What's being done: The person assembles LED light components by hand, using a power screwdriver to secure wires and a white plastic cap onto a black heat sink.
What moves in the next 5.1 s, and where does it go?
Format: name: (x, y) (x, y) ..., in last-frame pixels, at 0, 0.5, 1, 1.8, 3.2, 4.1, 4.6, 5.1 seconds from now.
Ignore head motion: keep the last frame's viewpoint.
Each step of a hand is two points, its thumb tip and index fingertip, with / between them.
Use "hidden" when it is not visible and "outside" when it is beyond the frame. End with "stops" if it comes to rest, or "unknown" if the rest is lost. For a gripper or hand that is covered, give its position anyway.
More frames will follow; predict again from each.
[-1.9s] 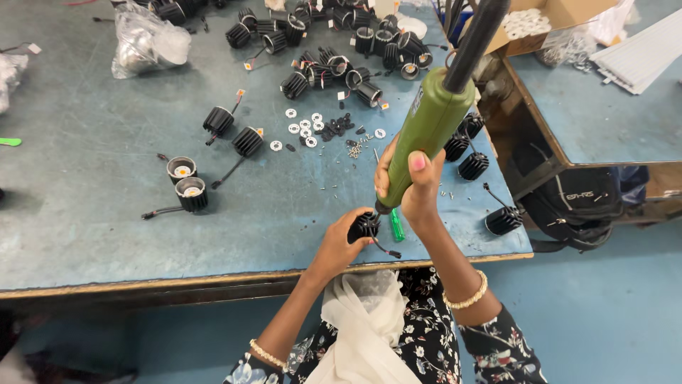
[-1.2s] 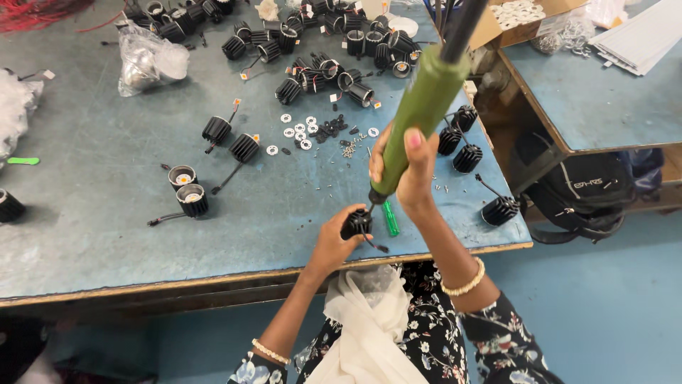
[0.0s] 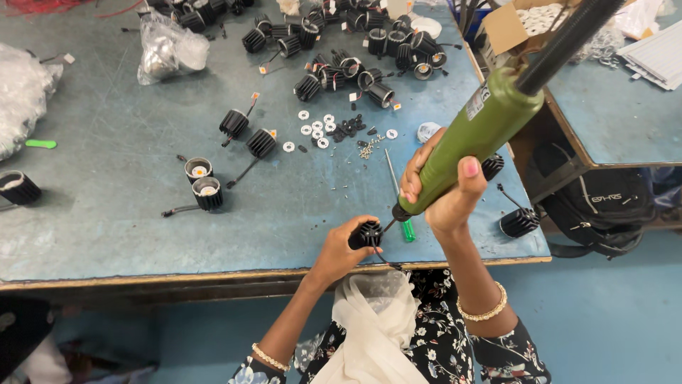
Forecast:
green power screwdriver: (465, 144) (426, 138) (387, 140) (434, 116) (533, 44) stops
black finned heat sink with wire: (365, 235) (364, 233) (361, 231) (361, 230) (138, 186) (132, 181) stops
black finned heat sink with wire: (307, 87) (307, 87) (307, 87) (307, 87) (307, 87) (315, 79) (320, 149) (340, 222)
left hand: (376, 252)/(376, 222) (378, 253)/(375, 221) (377, 252)/(373, 221) (379, 245)/(372, 213) (142, 164)/(135, 184) (326, 97)/(309, 84) (327, 172)/(336, 150) (344, 215)/(346, 205)
right hand: (476, 161)/(426, 162) (456, 164)/(412, 166) (363, 165)/(376, 172) (403, 131)/(413, 137) (428, 218)/(436, 214) (430, 218)/(431, 220) (425, 220)/(425, 220) (355, 260)/(348, 260)

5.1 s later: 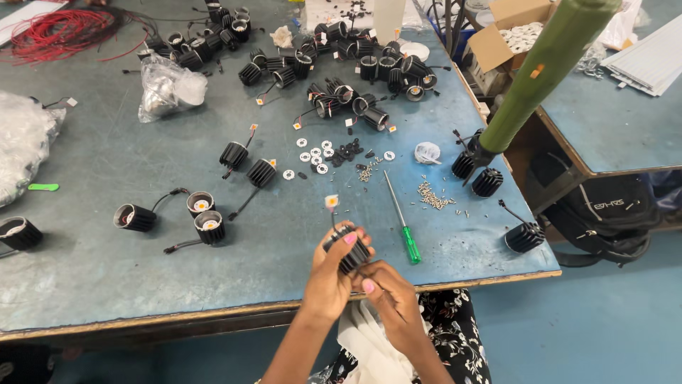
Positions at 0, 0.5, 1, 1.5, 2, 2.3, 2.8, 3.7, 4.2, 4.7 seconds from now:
black finned heat sink with wire: (348, 250) (351, 262) (368, 269) (377, 263) (377, 266) (375, 265) (375, 266) (373, 266) (375, 269) (372, 251)
left hand: (351, 238)/(351, 227) (374, 267)/(362, 246) (392, 279)/(381, 255) (400, 282)/(385, 235) (387, 268)/(367, 235) (382, 261)/(363, 240) (377, 264)/(377, 250) (373, 263)/(375, 260) (375, 261)/(373, 258) (368, 247)/(368, 243)
right hand: (365, 283)/(357, 283) (381, 312)/(367, 304) (387, 310)/(381, 308) (397, 263)/(392, 247) (390, 258)/(387, 249) (388, 259)/(387, 246) (389, 261)/(387, 253) (381, 266)/(382, 255) (386, 261)/(382, 256) (361, 268)/(370, 238)

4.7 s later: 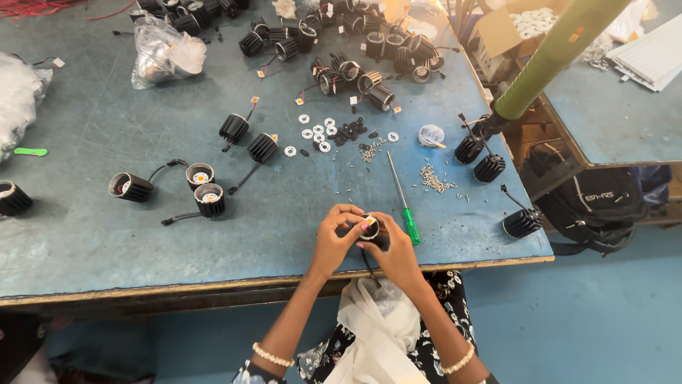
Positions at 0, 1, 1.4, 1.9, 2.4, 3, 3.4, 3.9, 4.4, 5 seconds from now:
white plastic ring cap: (325, 146) (329, 135) (369, 215) (367, 214) (370, 215) (369, 219) (367, 224) (363, 225) stops
right hand: (358, 246)/(367, 216) (330, 141)/(333, 131) (371, 224)/(366, 207) (372, 223)/(365, 208) (372, 223)/(368, 205) (374, 223)/(370, 216) (374, 227)/(372, 225) stops

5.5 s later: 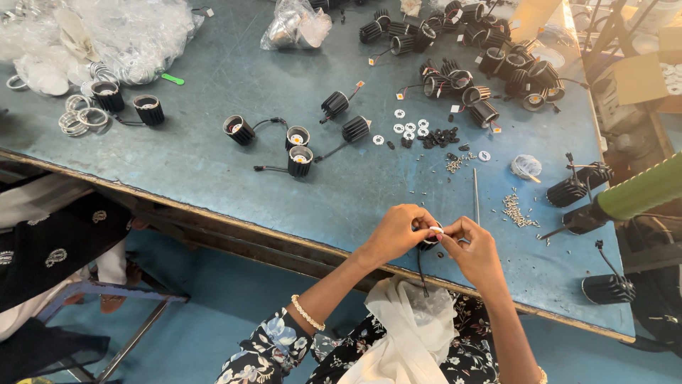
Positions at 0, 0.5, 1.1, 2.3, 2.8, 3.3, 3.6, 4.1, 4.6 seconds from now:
left hand: (435, 233)/(433, 230) (431, 228)/(429, 225) (431, 228)/(434, 219) (430, 224)/(432, 220) (436, 223)/(433, 219) (431, 223)/(430, 218) (435, 226)/(432, 220) (428, 226)/(424, 200) (429, 224)/(425, 204)
right hand: (440, 235)/(444, 236) (441, 233)/(441, 232) (446, 231)/(443, 235) (443, 229)/(437, 225) (441, 228)/(435, 225) (438, 228)/(437, 227) (441, 227)/(437, 226) (452, 243)/(441, 229) (443, 227)/(439, 219)

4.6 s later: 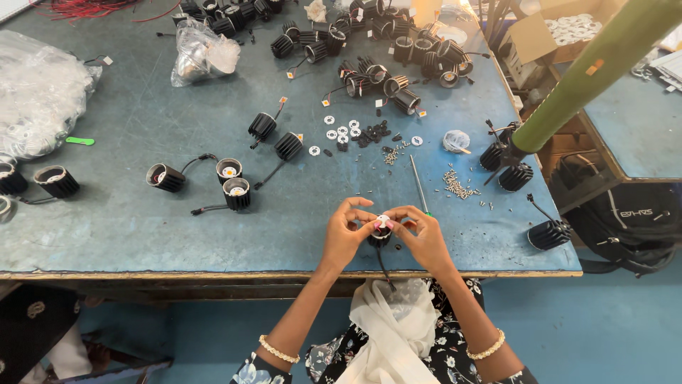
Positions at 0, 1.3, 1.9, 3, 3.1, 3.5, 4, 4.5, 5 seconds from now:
thin paste applicator stick: (464, 149) (466, 145) (464, 145) (463, 145) (464, 147) (467, 145) (456, 168) (431, 200) (401, 219)
left hand: (378, 223)/(370, 205) (381, 222)/(380, 217) stops
right hand: (390, 223)/(386, 216) (469, 146)/(470, 143) (468, 143)/(466, 143) (466, 131)/(460, 134) (468, 132)/(463, 134) (476, 135)/(474, 138) (471, 175)/(467, 174) (453, 206)/(444, 203) (423, 222)/(417, 218)

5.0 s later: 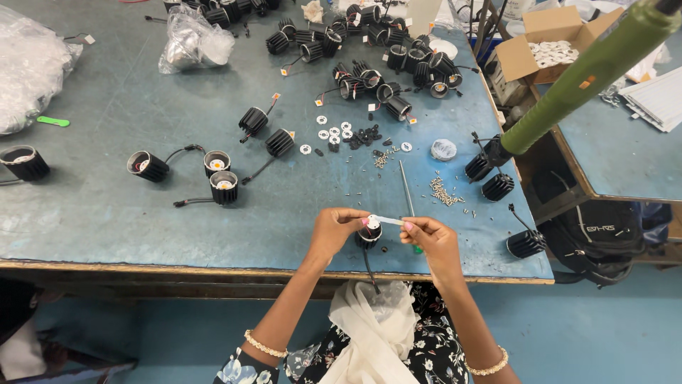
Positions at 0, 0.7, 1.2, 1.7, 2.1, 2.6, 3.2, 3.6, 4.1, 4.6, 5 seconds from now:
thin paste applicator stick: (390, 221) (382, 236) (392, 227) (390, 232) (388, 238) (391, 233) (400, 215) (451, 158) stops
right hand: (409, 225)/(404, 221) (393, 253)/(390, 241) (406, 232)/(404, 226) (402, 242)/(401, 233) (402, 249)/(402, 242) (407, 242)/(404, 236) (416, 227)/(412, 223) (458, 164)/(458, 162) (453, 200)/(457, 192) (385, 228)/(381, 220) (385, 227)/(378, 222)

